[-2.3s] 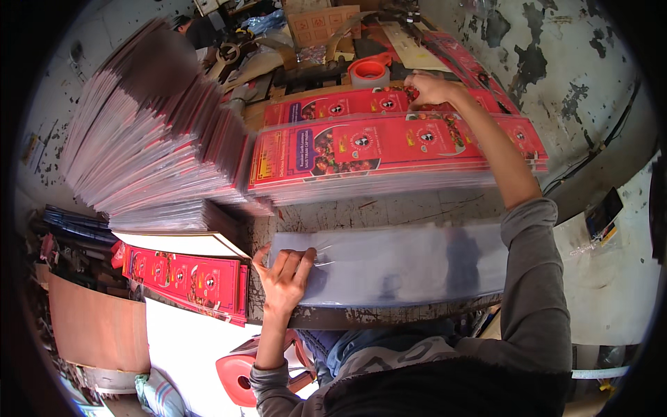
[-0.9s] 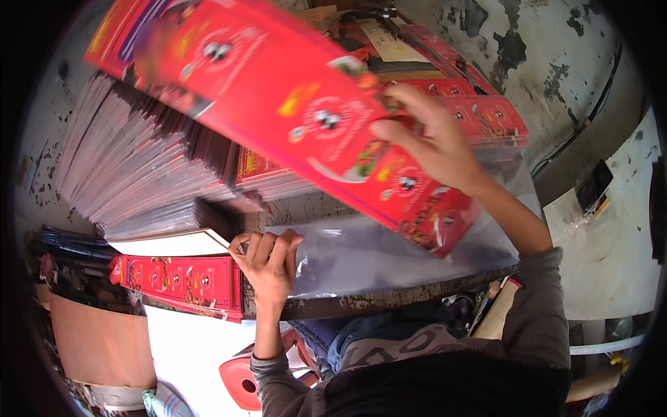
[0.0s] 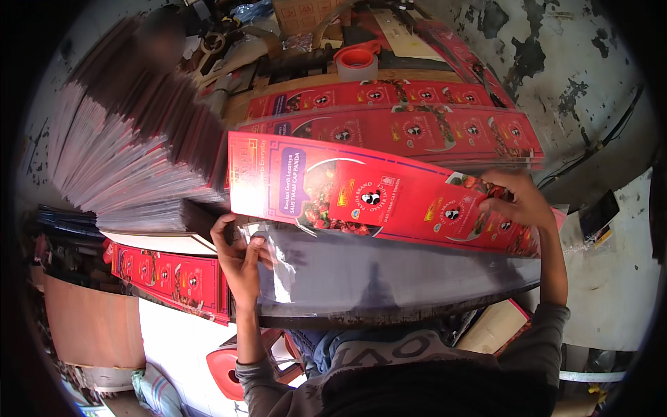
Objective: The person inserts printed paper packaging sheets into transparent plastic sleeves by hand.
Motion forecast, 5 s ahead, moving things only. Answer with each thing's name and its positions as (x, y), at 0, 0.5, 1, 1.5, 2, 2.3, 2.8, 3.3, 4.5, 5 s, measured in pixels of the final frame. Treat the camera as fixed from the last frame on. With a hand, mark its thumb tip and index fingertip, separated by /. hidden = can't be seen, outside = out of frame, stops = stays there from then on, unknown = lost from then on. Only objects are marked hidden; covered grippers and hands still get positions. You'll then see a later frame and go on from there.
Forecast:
red printed packaging sheet: (401, 200) (397, 196) (410, 207) (417, 212) (401, 228) (405, 232) (403, 250) (406, 255) (397, 137) (386, 132)
clear plastic sleeve: (396, 261) (397, 224) (405, 220) (412, 220) (401, 230) (405, 232) (403, 250) (406, 255) (397, 137) (386, 132)
left hand: (258, 236)/(240, 221) (244, 223)/(241, 216) (262, 228)/(263, 224) (270, 230)/(273, 228) (247, 243)/(255, 241) (322, 281)/(299, 225) (317, 273)/(301, 228) (316, 265)/(309, 232) (274, 105)/(265, 105) (290, 132)/(277, 109)
right hand: (481, 206)/(480, 179) (486, 207)/(476, 170) (437, 216)/(426, 164) (442, 222)/(427, 165) (429, 251)/(407, 191) (457, 259)/(463, 196) (454, 245)/(468, 204) (461, 225)/(470, 213) (466, 85)/(473, 85) (431, 91)/(441, 91)

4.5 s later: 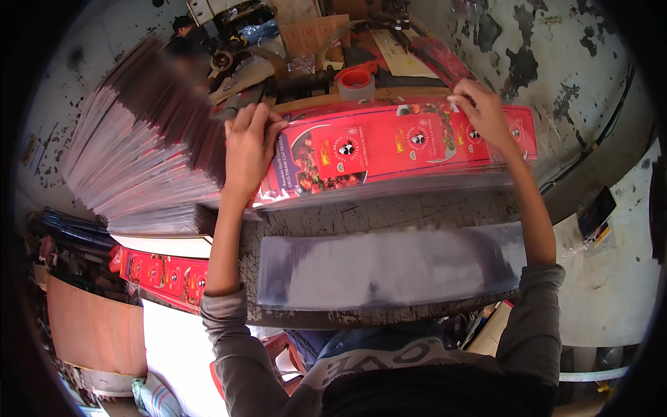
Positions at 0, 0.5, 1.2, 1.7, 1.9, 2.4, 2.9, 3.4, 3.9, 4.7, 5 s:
red printed packaging sheet: (370, 112) (370, 112) (368, 103) (490, 55) (463, 95) (351, 104) (338, 115) (279, 117) (382, 221) (396, 207) (397, 208)
clear plastic sleeve: (394, 268) (394, 268) (394, 268) (394, 268) (394, 268) (394, 268) (384, 272) (388, 276) (393, 277) (388, 253) (390, 241)
left hand: (281, 121)/(273, 121) (295, 146)/(284, 126) (329, 165)/(318, 132) (323, 260)/(315, 226) (319, 264)/(311, 235) (325, 266)/(322, 243) (318, 264)/(322, 263) (313, 266)/(319, 267) (305, 262)/(296, 264) (269, 230)/(257, 219) (268, 227)/(260, 218)
right hand: (452, 97)/(459, 97) (422, 106)/(432, 105) (383, 111)/(392, 89) (477, 8)/outside (481, 23)/(480, 22) (379, 47)/(383, 41) (371, 55)/(373, 50) (320, 101)/(336, 83) (460, 223)/(460, 201) (475, 217)/(481, 192) (467, 212)/(471, 188)

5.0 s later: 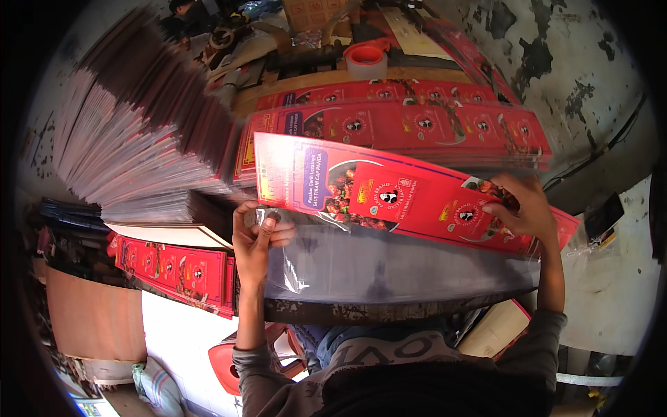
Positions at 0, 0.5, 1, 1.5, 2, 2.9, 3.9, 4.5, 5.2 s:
red printed packaging sheet: (415, 200) (412, 199) (412, 206) (412, 212) (407, 237) (404, 240) (404, 250) (404, 256) (393, 138)
clear plastic sleeve: (404, 236) (404, 233) (406, 229) (409, 224) (408, 236) (405, 235) (403, 249) (404, 256) (393, 138)
left hand: (269, 215)/(260, 204) (266, 215)/(262, 201) (258, 220)/(265, 213) (257, 222)/(267, 222) (269, 229)/(247, 207) (336, 268)/(320, 212) (314, 234)/(306, 225) (310, 232)/(303, 226) (311, 188)/(290, 138)
right hand: (485, 208)/(492, 183) (489, 211)/(496, 185) (494, 220)/(500, 189) (488, 217)/(493, 193) (460, 229)/(459, 186) (460, 250)/(481, 199) (452, 241)/(463, 212) (462, 226)/(468, 221) (444, 118)/(442, 99)

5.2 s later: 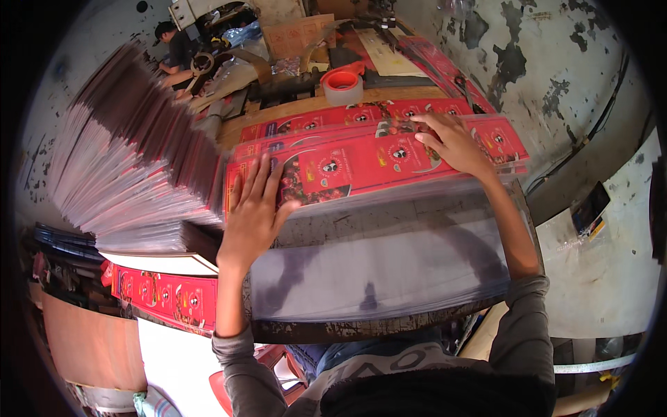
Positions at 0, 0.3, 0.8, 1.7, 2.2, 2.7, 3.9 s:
red printed packaging sheet: (356, 115) (356, 115) (356, 115) (356, 115) (356, 115) (361, 116) (395, 96)
left hand: (299, 214)/(276, 168) (203, 287)/(186, 257) (160, 283)/(149, 255) (161, 313)/(153, 298) (148, 311)/(140, 308) (141, 316)/(138, 311) (306, 265)/(308, 266)
right hand: (421, 137)/(417, 119) (422, 132)/(421, 119) (422, 132)/(423, 122) (423, 133)/(424, 123) (391, 113)/(397, 98) (393, 128)/(388, 100) (406, 36)/(401, 35)

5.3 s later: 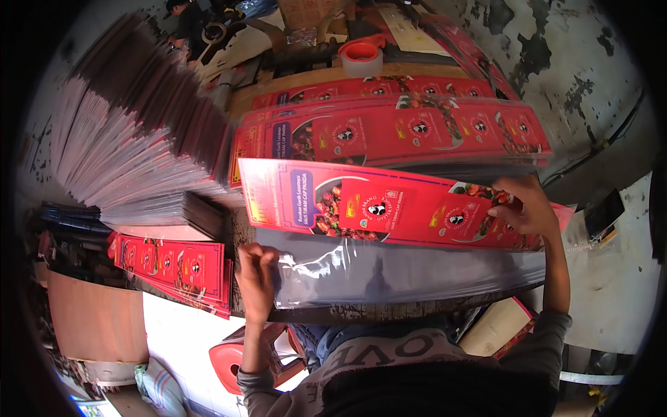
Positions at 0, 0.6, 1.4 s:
clear plastic sleeve: (404, 263) (405, 233) (406, 222)
left hand: (270, 252)/(262, 247) (260, 229)/(265, 227) (264, 238)/(271, 233)
right hand: (492, 214)/(496, 191) (498, 211)/(499, 192) (430, 209)/(420, 168)

